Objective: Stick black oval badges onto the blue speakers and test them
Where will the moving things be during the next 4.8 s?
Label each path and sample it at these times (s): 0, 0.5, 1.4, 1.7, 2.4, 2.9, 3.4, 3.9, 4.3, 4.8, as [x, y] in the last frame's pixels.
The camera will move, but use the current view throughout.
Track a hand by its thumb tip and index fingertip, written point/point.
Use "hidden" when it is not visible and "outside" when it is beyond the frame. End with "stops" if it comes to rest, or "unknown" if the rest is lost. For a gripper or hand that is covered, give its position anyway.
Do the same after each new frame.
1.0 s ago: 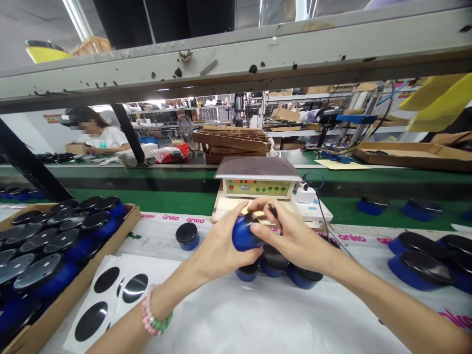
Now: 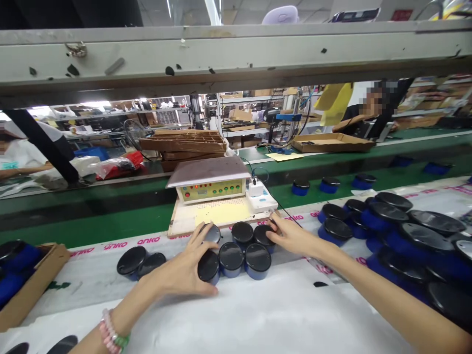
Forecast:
blue speaker with black top: [300, 187] [319, 178] [243, 244] [238, 248] [254, 270] [239, 285] [193, 240] [199, 244] stops
blue speaker with black top: [336, 232] [336, 232] [336, 232] [336, 232] [336, 232] [336, 232] [336, 232] [297, 234] [243, 257] [240, 266]
black test cable with plug: [271, 226] [316, 166] [272, 240] [269, 240] [286, 269] [264, 281] [359, 220] [318, 221] [280, 271] [276, 265]
left hand: [212, 291]/[220, 251] [228, 235]/[224, 221] [221, 211]/[256, 220] [228, 229]/[239, 216] [260, 282]/[287, 292] [248, 304]/[250, 247] [199, 242]/[193, 224] [237, 225]/[244, 218] [226, 230]/[249, 230] [251, 285]/[228, 228]
right hand: [268, 234]/[273, 232] [302, 172]/[307, 169] [277, 246]/[283, 264] [272, 252]/[277, 264] [280, 277]/[273, 284] [261, 289]/[266, 300] [363, 207]/[367, 228] [295, 236]/[306, 232] [301, 277]/[281, 279] [290, 272]/[290, 295]

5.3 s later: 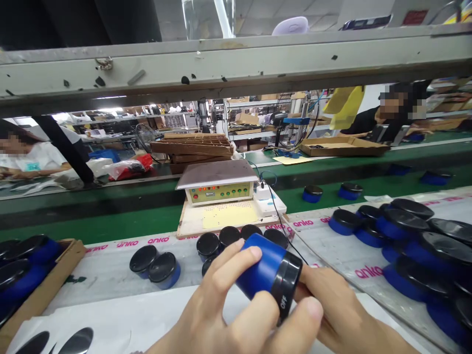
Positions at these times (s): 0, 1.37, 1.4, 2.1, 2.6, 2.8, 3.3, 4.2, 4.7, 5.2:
blue speaker with black top: [229, 237] [229, 237] [229, 237] [229, 237] [229, 237] [229, 237] [229, 237] [213, 242] [228, 237] [228, 237]
blue speaker with black top: [252, 236] [252, 236] [252, 236] [252, 236] [252, 236] [252, 236] [252, 236] [237, 234] [251, 233] [251, 233]
blue speaker with black top: [208, 246] [208, 246] [208, 246] [230, 238] [229, 222] [232, 227] [187, 218] [167, 245] stops
blue speaker with black top: [270, 272] [302, 259] [303, 260] [297, 266] stops
black test cable with plug: [304, 269] [344, 203] [340, 204] [245, 226] [244, 210] [248, 206] [266, 197] [238, 227] hidden hidden
left hand: [272, 298]/[296, 297] [311, 282]/[307, 247] [309, 281]/[304, 245] [232, 249]/[228, 225] [246, 237]/[228, 192] [247, 241]/[230, 198] [197, 228]/[186, 212] [222, 242]/[222, 229] [244, 278]/[241, 242] [239, 280]/[238, 245]
right hand: [297, 282]/[286, 293] [329, 202]/[346, 212] [323, 204]/[341, 213] [240, 241]/[243, 235] [231, 227]/[225, 207] [229, 218]/[227, 209] [244, 199]/[250, 200] [230, 238]/[234, 232] [246, 250]/[252, 251] [246, 262]/[245, 252]

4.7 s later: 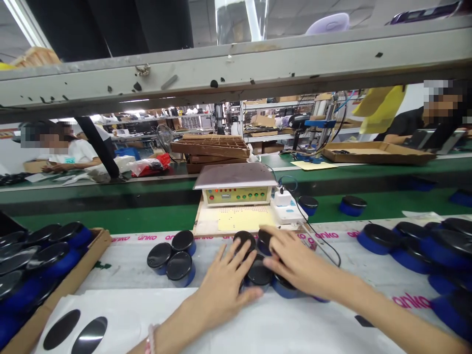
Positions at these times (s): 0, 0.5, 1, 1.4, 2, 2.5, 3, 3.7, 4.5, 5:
blue speaker with black top: [244, 242] [244, 242] [244, 242] [244, 242] [244, 242] [271, 240] [246, 240] [242, 241] stops
blue speaker with black top: [259, 274] [259, 274] [259, 274] [259, 274] [259, 274] [259, 274] [259, 274] [265, 257] [259, 266] [259, 266]
blue speaker with black top: [266, 241] [266, 241] [266, 241] [266, 241] [266, 241] [290, 244] [266, 240] stops
blue speaker with black top: [308, 206] [308, 206] [308, 206] [308, 206] [342, 223] [378, 239] stops
black test cable with plug: hidden hidden hidden hidden hidden [292, 237] [274, 235] [271, 246] hidden hidden
left hand: [263, 288]/[259, 249] [256, 288]/[255, 252] [257, 288]/[254, 252] [256, 285]/[255, 252] [255, 284]/[256, 253] [273, 248]/[271, 229] [258, 250]/[249, 235] [245, 253]/[251, 225] [248, 248]/[241, 225] [237, 301]/[235, 261]
right hand: [266, 258]/[271, 260] [265, 271]/[263, 259] [266, 271]/[263, 259] [277, 235]/[278, 234] [336, 218]/[346, 215] [292, 246]/[294, 240] [271, 250]/[272, 244] [271, 270]/[276, 257] [286, 288]/[275, 273] [294, 287]/[279, 281]

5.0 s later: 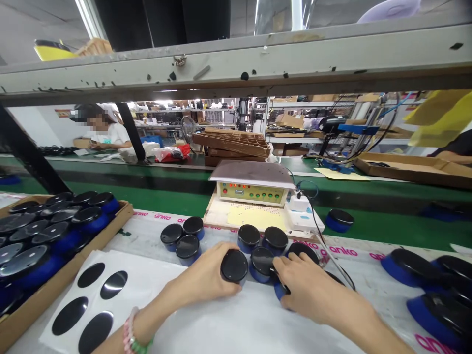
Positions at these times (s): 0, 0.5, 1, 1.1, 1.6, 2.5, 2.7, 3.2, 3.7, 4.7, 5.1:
blue speaker with black top: [249, 238] [249, 238] [245, 232] [248, 237] [270, 253] [209, 238] stops
blue speaker with black top: [234, 267] [239, 276] [239, 276] [239, 276] [239, 275] [239, 275] [236, 268] [256, 242] stops
blue speaker with black top: [285, 283] [288, 297] [288, 297] [288, 297] [288, 297] [288, 297] [288, 297] [284, 285] [288, 288] [295, 284] [295, 284]
blue speaker with black top: [274, 240] [273, 238] [275, 240] [275, 242] [275, 241] [276, 241] [276, 241] [276, 241] [276, 241] [301, 236] [275, 248]
black test cable with plug: hidden [276, 235] [278, 237] [281, 233] [294, 235] [261, 254] [265, 259] hidden hidden [321, 223] [305, 230]
left hand: [237, 290]/[241, 253] [246, 247]/[254, 222] [254, 242]/[249, 216] [256, 249]/[249, 214] [287, 272]/[275, 226] [240, 301]/[243, 250] [243, 285]/[238, 245] [266, 245]/[264, 230] [265, 243]/[265, 230] [322, 264]/[316, 220] [297, 271]/[294, 219]
right hand: [298, 292]/[282, 282] [271, 243]/[278, 242] [273, 243]/[279, 243] [272, 236]/[272, 232] [273, 250]/[266, 232] [259, 264]/[263, 264] [263, 266]/[266, 268] [293, 289]/[281, 272] [299, 294]/[293, 283] [307, 235]/[308, 232] [284, 241]/[280, 229]

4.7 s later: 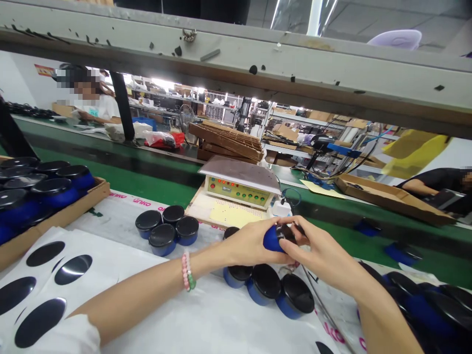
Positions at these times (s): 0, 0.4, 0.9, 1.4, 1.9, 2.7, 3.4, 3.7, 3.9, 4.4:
blue speaker with black top: [279, 237] [253, 245] [143, 203] hidden hidden hidden [159, 206] stops
blue speaker with black top: [295, 296] [295, 296] [295, 296] [295, 296] [295, 296] [295, 296] [293, 278] [280, 260] hidden hidden
blue speaker with black top: [302, 228] [302, 228] [302, 228] [312, 225] [398, 256] hidden hidden hidden hidden hidden
black test cable with plug: [299, 228] [283, 232] [299, 225] [307, 222] [386, 250] [374, 325] [296, 276] [283, 255] hidden hidden
left hand: [293, 266]/[294, 224] [269, 270]/[275, 220] [156, 199]/[145, 192] unknown
right hand: [283, 238]/[285, 235] [261, 240]/[260, 228] unknown

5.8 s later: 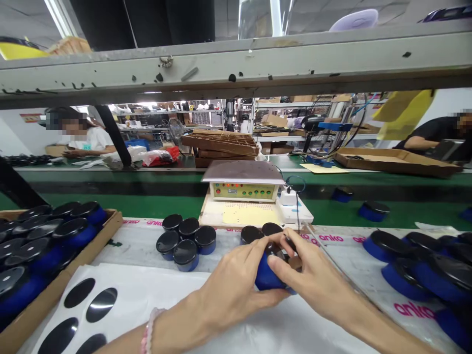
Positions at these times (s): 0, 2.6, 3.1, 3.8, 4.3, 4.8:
blue speaker with black top: [273, 267] hidden [207, 263] stops
white backing sheet of oval badges: [269, 332] [116, 288] [127, 344] outside [150, 326] [143, 334]
black oval badge: hidden hidden outside [262, 341] [263, 341] [295, 286]

